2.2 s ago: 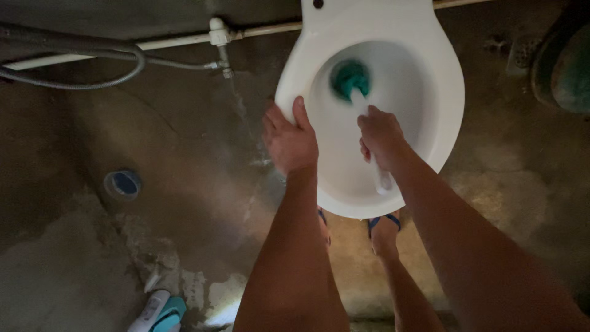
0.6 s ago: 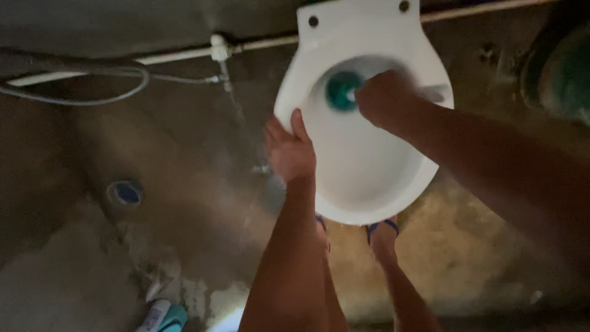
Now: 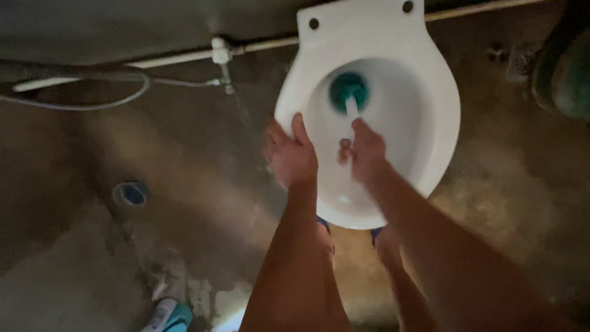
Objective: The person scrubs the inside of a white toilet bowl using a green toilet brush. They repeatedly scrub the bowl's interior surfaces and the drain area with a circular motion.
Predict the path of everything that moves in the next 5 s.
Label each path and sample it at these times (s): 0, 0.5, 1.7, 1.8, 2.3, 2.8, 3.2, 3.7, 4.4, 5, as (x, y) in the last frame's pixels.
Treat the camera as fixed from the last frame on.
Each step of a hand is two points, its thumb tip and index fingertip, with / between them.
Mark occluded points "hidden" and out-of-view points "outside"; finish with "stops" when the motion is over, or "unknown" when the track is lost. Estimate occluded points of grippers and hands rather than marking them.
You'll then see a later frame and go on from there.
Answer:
green toilet brush with white handle: (353, 111) (357, 102) (355, 116) (349, 111) (350, 113) (355, 107) (354, 109) (354, 122) (350, 134) (336, 138)
left hand: (301, 117)/(272, 118) (297, 116)/(271, 119) (300, 122)/(274, 121) (300, 119)/(271, 117) (300, 115)/(271, 115) (298, 116)/(271, 116) (301, 122)/(274, 121) (298, 120)/(267, 112) (358, 148)/(347, 146) (309, 149)/(306, 141)
right hand: (359, 122)/(356, 131) (370, 121)/(369, 101) (352, 126)/(348, 126) (347, 127)/(347, 126) (348, 127)/(345, 128) (356, 125)/(365, 109) (359, 111)/(352, 130) (351, 130)/(350, 139) (407, 135)/(398, 125) (435, 81)/(444, 73)

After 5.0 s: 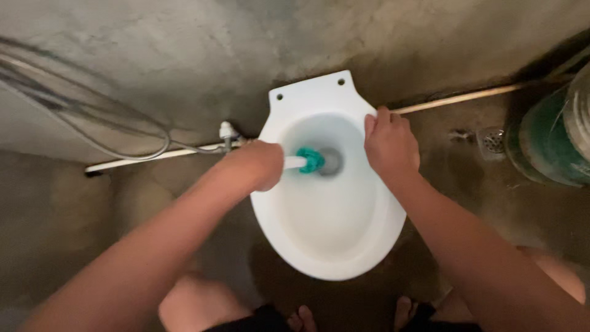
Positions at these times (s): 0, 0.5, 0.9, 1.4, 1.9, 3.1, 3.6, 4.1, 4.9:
green toilet brush with white handle: (293, 162) (301, 160) (313, 166) (314, 164) (320, 181) (319, 167) (328, 178) (323, 179) (321, 176)
left hand: (267, 168)/(269, 166) (283, 171)/(283, 173) (305, 185)/(302, 187) (287, 172)/(284, 173) (319, 202)/(315, 207) (302, 182)/(299, 182) (339, 196)/(335, 200) (330, 195)/(320, 190) (317, 193)/(313, 185)

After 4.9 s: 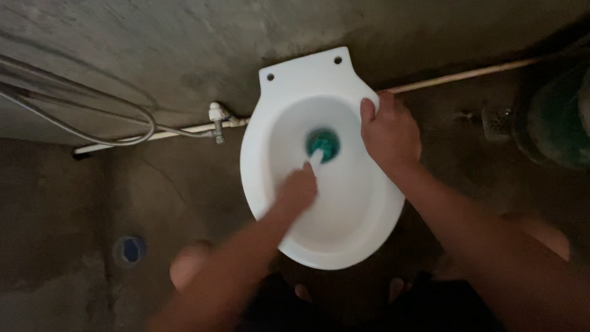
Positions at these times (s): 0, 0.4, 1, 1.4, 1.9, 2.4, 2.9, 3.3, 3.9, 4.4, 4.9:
green toilet brush with white handle: (315, 160) (320, 164) (326, 154) (315, 155) (327, 149) (313, 148) (331, 154) (314, 150) (314, 156) (326, 156) (317, 151)
left hand: (310, 178)/(307, 170) (320, 180)/(312, 173) (343, 178)/(342, 182) (300, 169)/(297, 165) (343, 175)/(342, 177) (296, 161)/(295, 156) (349, 171)/(343, 168) (297, 164)/(295, 161) (306, 167)/(307, 156) (335, 173)/(332, 170) (299, 165)/(299, 162)

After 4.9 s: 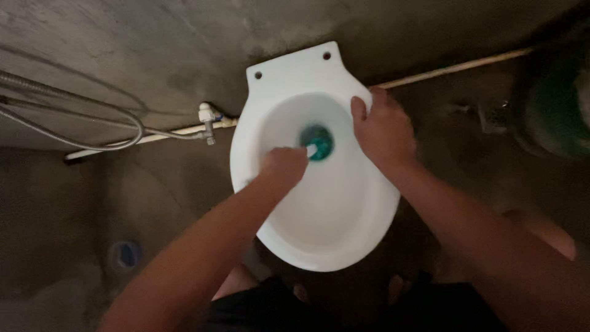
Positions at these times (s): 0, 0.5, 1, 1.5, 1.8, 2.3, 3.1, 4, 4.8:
green toilet brush with white handle: (311, 150) (320, 156) (290, 161) (294, 152) (303, 156) (305, 152) (311, 160) (314, 149) (314, 149)
left hand: (293, 165)/(293, 162) (330, 175)/(326, 178) (283, 177)/(284, 187) (283, 175)/(283, 182) (301, 183)/(298, 172) (292, 173)/(292, 160) (309, 175)/(301, 169) (309, 163)/(309, 163) (312, 162)/(311, 164)

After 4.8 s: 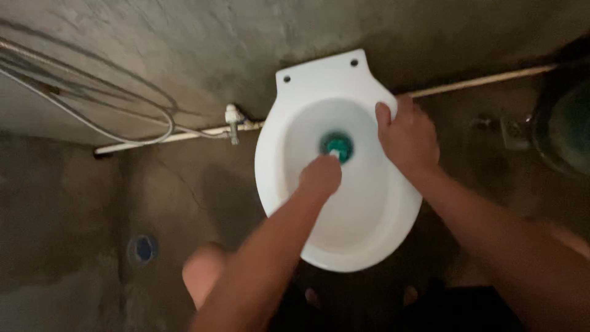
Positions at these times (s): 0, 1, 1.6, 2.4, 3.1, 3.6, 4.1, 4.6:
green toilet brush with white handle: (335, 154) (338, 168) (329, 164) (336, 160) (335, 151) (345, 166) (347, 174) (341, 172)
left hand: (332, 166)/(331, 168) (337, 171)/(340, 179) (332, 174)/(328, 184) (346, 176)/(338, 168) (343, 181)/(339, 181) (337, 159)/(353, 164) (291, 145)/(258, 115) (286, 142)/(260, 116)
right hand: (380, 105)/(399, 102) (380, 107)/(396, 110) (381, 106)/(397, 107) (381, 108)/(397, 109) (381, 103)/(399, 103) (341, 189)/(359, 187) (367, 196)/(372, 196) (341, 197)/(352, 193)

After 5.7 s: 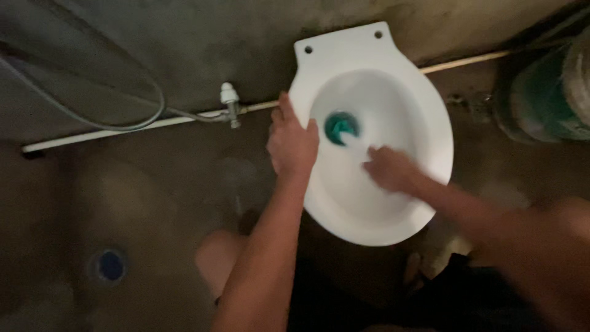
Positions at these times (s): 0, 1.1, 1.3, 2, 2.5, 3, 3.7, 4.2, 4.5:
green toilet brush with white handle: (356, 145) (362, 124) (359, 135) (363, 131) (357, 140) (359, 137) (362, 131) (358, 133) (358, 118)
right hand: (375, 166)/(370, 144) (387, 130)/(381, 121) (364, 143)/(367, 148) (377, 144)/(378, 134) (377, 167)/(370, 142) (373, 168)/(369, 151) (382, 146)/(374, 125) (380, 150)/(378, 139) (385, 116)/(367, 109)

